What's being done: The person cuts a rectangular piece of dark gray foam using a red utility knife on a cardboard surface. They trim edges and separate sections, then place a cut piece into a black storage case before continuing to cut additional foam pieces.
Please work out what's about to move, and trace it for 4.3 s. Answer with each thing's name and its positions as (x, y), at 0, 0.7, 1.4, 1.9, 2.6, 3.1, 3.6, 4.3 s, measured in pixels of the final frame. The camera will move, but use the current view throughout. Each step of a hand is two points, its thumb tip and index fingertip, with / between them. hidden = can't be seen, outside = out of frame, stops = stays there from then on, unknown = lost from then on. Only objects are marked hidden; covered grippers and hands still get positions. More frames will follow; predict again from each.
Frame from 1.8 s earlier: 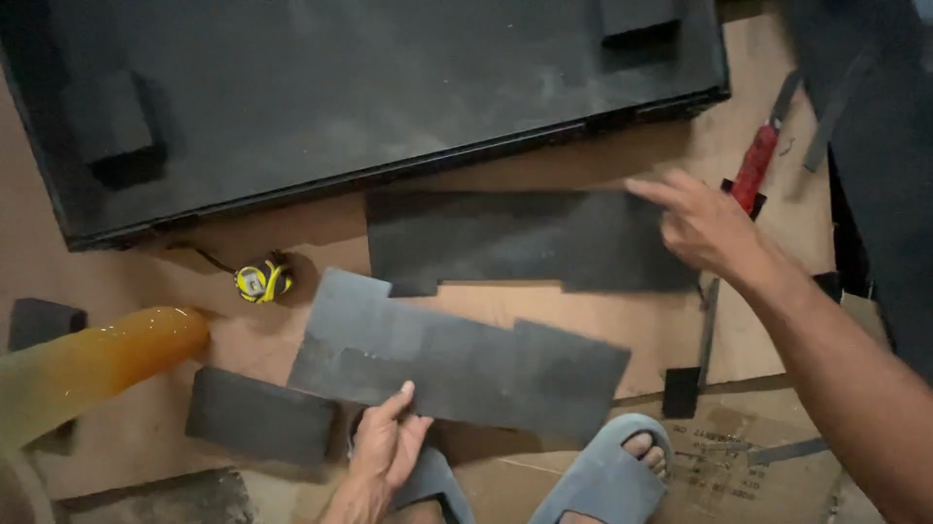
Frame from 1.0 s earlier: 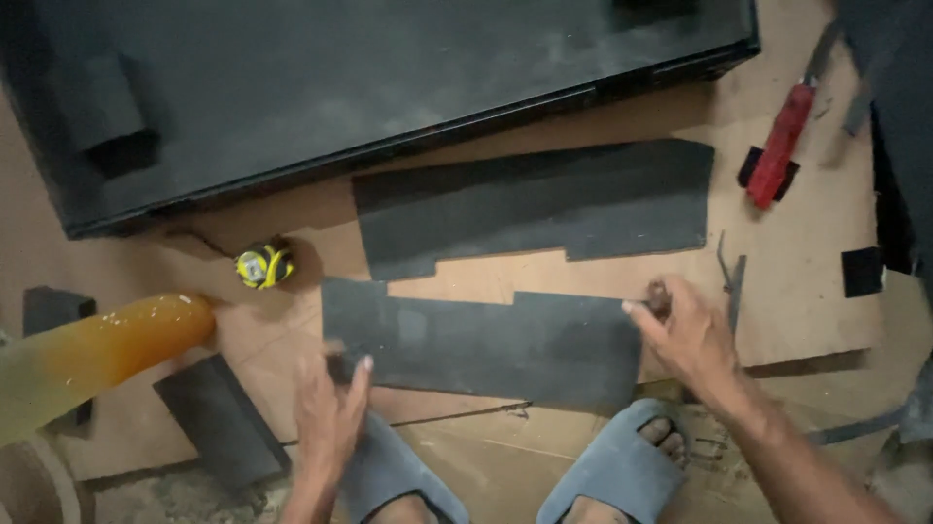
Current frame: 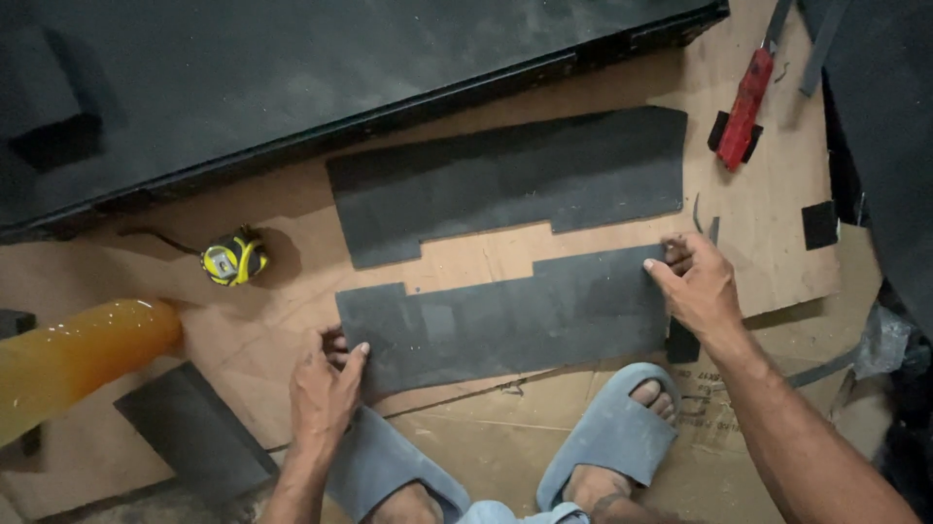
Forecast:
narrow notched gray foam sheet: (506, 326) (529, 317) (561, 310) (564, 300) (571, 289) stops
red utility knife: (752, 87) (752, 87) (765, 89) (643, 192) (486, 324) stops
left hand: (359, 346)/(342, 333) (386, 340)/(367, 326) (416, 336)/(399, 302) (424, 336)/(426, 297) (445, 316)/(457, 289) (447, 330)/(467, 288) (448, 333)/(467, 289) (448, 323)/(462, 284)
right hand: (651, 262)/(661, 242) (682, 250)/(690, 232) (744, 124)/(793, 83) unknown

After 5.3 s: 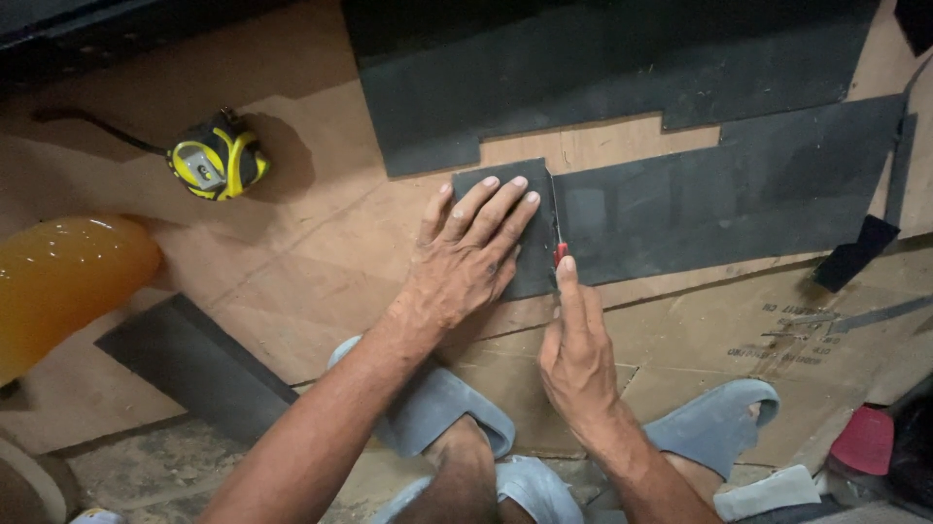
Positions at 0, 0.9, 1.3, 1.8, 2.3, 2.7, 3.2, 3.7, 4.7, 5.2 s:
red utility knife: (561, 252) (560, 258) (562, 261) (561, 266) (562, 270) (563, 276) (574, 292) (702, 234) (695, 227) (691, 231)
left hand: (514, 249)/(534, 199) (515, 249)/(535, 196) (514, 249)/(535, 196) (514, 249)/(536, 196) (515, 248)/(536, 195) (514, 249)/(535, 196) (511, 249)/(532, 199) (479, 257)/(485, 217) (608, 258)/(639, 202) (606, 258)/(638, 203)
right hand: (564, 315)/(568, 262) (563, 317)/(566, 266) (564, 324)/(567, 272) (563, 327)/(566, 273) (563, 329)/(566, 276) (565, 331)/(567, 272) (585, 350)/(591, 305) (704, 290)/(713, 249) (698, 284)/(702, 239) (691, 293)/(697, 247)

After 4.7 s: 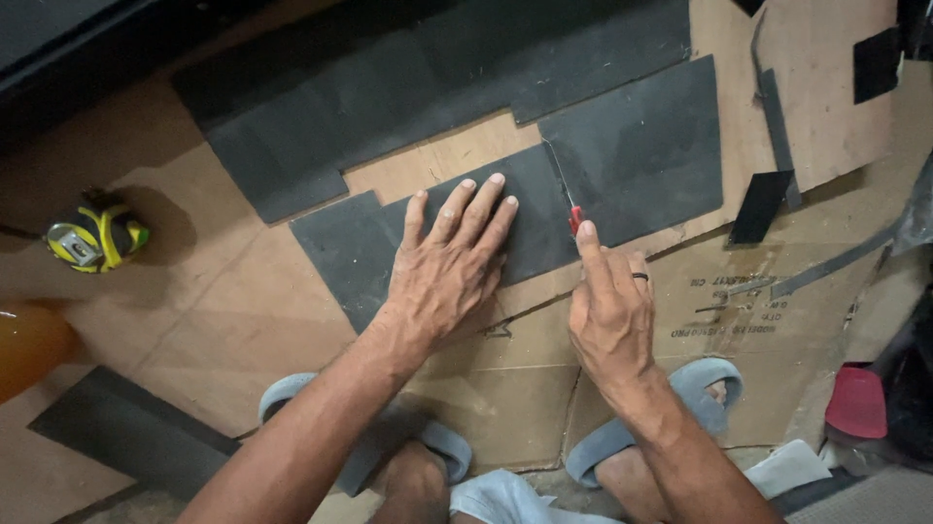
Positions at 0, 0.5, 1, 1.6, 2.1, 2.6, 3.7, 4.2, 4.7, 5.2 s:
red utility knife: (577, 217) (575, 222) (576, 229) (586, 240) (656, 229) (745, 215) (707, 177) (695, 153) (688, 147) (688, 148)
thick gray foam block: (131, 432) (131, 432) (131, 432) (131, 432) (131, 432) (133, 445) (502, 216) (492, 200) (486, 196) (484, 197)
left hand: (498, 262)/(513, 203) (498, 263)/(513, 205) (496, 262)/(512, 203) (494, 268)/(513, 208) (439, 298)/(450, 269) (234, 445)/(98, 495) (452, 281)/(382, 237) (451, 267)/(384, 230) (444, 260)/(378, 226) (440, 259)/(377, 225)
right hand: (595, 273)/(585, 228) (591, 283)/(582, 236) (594, 289)/(585, 243) (600, 296)/(598, 246) (630, 233)/(630, 190) (695, 240)/(719, 224) (610, 237)/(651, 208) (598, 215)/(638, 190) (594, 213)/(630, 185) (595, 214)/(631, 189)

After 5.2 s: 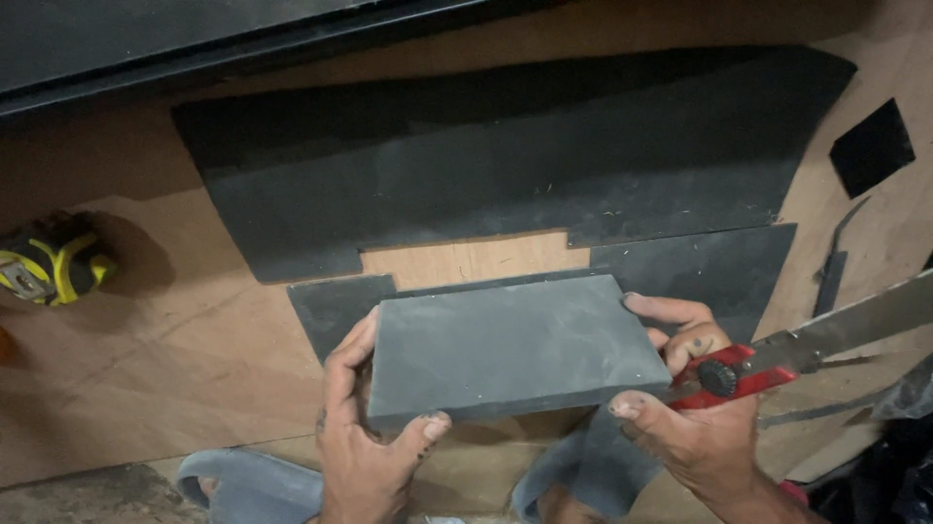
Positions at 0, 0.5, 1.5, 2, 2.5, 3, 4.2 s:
red utility knife: (745, 371) (744, 362) (732, 343) (775, 363) (563, 382) (506, 358) (711, 331)
thick gray foam block: (509, 346) (510, 341) (508, 336) (507, 345) (513, 384) (513, 374) (507, 343)
left hand: (443, 415)/(380, 325) (443, 407)/(379, 324) (439, 397)/(376, 320) (430, 385)/(368, 320) (424, 396)/(370, 340) (424, 393)/(370, 335) (419, 385)/(366, 323)
right hand: (621, 396)/(666, 377) (617, 388)/(668, 369) (613, 377)/(656, 353) (689, 352)/(710, 347) (600, 424)/(587, 377) (553, 366)/(522, 358) (772, 354)/(729, 336)

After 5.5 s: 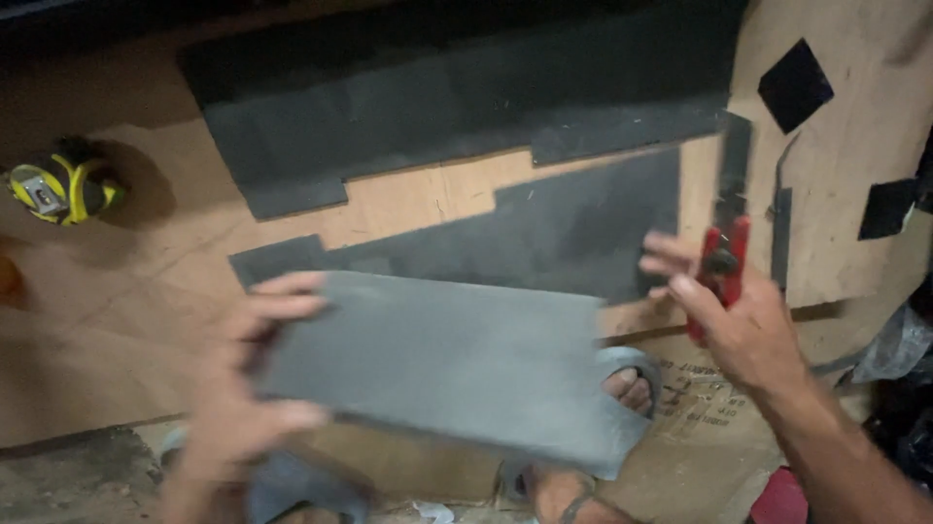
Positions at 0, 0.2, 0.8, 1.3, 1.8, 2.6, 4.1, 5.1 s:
red utility knife: (723, 247) (823, 282) (810, 190) (799, 175) (802, 171) (813, 172) (828, 150) (634, 199)
thick gray foam block: (437, 364) (608, 337) (625, 243) (621, 228) (620, 225) (621, 222) (623, 222) (609, 222)
left hand: (323, 416)/(322, 312) (527, 388)/(480, 308) (551, 309)/(489, 252) (551, 295)/(488, 242) (548, 288)/(488, 237) (549, 281)/(487, 234) (563, 269)/(490, 234) (561, 268)/(489, 239)
right hand: (675, 279)/(661, 239) (785, 377)/(734, 318) (751, 266)/(749, 219) (742, 245)/(730, 189) (739, 237)/(714, 170) (743, 233)/(738, 192) (753, 220)/(726, 176) (685, 207)/(659, 180)

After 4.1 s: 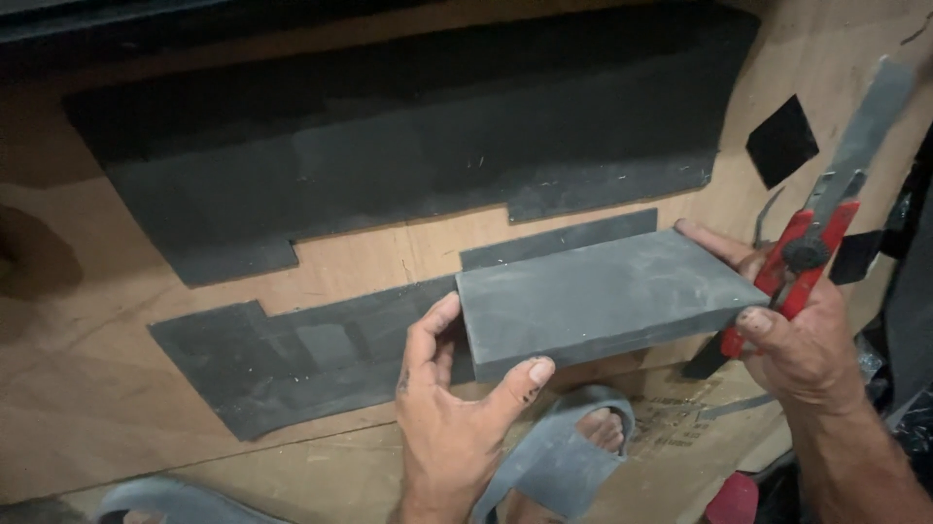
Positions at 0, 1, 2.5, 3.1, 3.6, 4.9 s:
red utility knife: (813, 240) (611, 265) (706, 251) (785, 239) (887, 198) (859, 237)
thick gray foam block: (601, 300) (588, 311) (593, 297) (593, 299) (603, 336) (623, 431)
left hand: (538, 360)/(459, 302) (536, 364)/(457, 316) (533, 359)/(460, 304) (529, 361)/(458, 305) (527, 414)/(498, 349) (517, 464)/(522, 409)
right hand: (735, 311)/(706, 245) (665, 283)/(638, 244) (755, 256)/(723, 224) (831, 245)/(811, 222) (827, 240)/(845, 221) (753, 245)/(746, 256)

